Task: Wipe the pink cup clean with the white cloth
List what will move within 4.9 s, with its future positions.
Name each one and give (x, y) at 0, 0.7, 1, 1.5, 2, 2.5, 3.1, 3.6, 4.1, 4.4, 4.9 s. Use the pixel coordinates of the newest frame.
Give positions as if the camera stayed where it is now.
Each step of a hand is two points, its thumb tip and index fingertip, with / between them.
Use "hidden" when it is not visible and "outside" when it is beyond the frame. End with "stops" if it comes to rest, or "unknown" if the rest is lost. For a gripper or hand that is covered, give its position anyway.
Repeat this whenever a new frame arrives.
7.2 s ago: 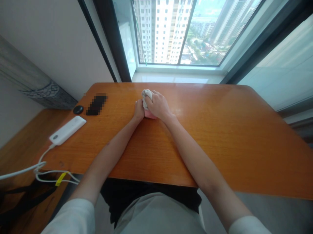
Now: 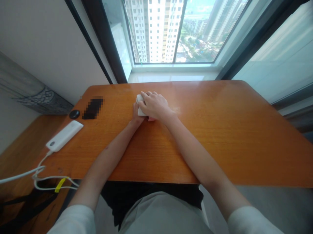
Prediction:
white cloth: (140, 105) (138, 104) (140, 102) (147, 101) (144, 100) (143, 102) (145, 100) stops
right hand: (141, 101)/(141, 96) (139, 98)/(141, 101) (141, 98)/(141, 100) (148, 93)/(148, 98) (142, 96)/(145, 99) (141, 99)/(144, 101) (143, 98)/(143, 97) (142, 99)/(143, 98) stops

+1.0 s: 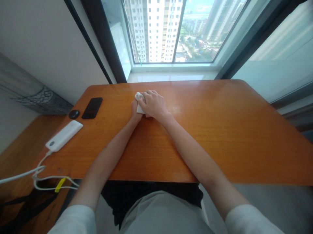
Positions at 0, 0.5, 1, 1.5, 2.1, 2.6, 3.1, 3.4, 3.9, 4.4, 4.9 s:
white cloth: (140, 102) (147, 100) (143, 99) (142, 101) (145, 99) stops
right hand: (141, 97)/(141, 99) (148, 93)/(147, 98) (142, 96)/(145, 98) (141, 98)/(144, 100) (143, 97)/(143, 96) (142, 98)/(143, 97) (141, 98)/(144, 99) (142, 96)/(144, 99) (142, 97)/(144, 99) (141, 99)/(144, 101) (144, 97)/(144, 101)

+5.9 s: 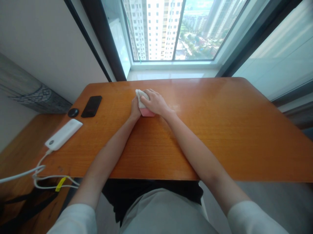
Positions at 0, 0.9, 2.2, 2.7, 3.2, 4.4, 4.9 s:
white cloth: (142, 98) (144, 95) (138, 97) (135, 99) (135, 97) (145, 95) (145, 96)
right hand: (141, 96)/(141, 98) (142, 95)/(142, 97) (141, 97)/(136, 95) (140, 104)/(132, 98) (139, 106)/(133, 97) (148, 90)/(147, 97) (150, 91)/(150, 98)

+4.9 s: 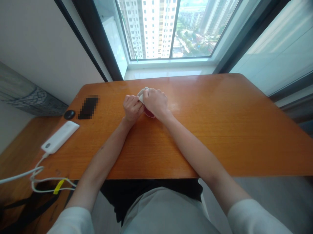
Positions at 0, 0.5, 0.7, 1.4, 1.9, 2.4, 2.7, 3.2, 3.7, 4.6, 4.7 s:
left hand: (145, 101)/(140, 107) (143, 98)/(141, 104) (143, 97)/(140, 105) (143, 94)/(139, 104) (141, 99)/(137, 105) (143, 98)/(141, 103) (142, 96)/(142, 97) (142, 94)/(142, 97) (141, 94)/(141, 97) (141, 94)/(140, 100) (141, 94)/(139, 100)
right hand: (147, 90)/(147, 97) (145, 91)/(145, 94) (143, 91)/(144, 94) (139, 95)/(138, 92) stops

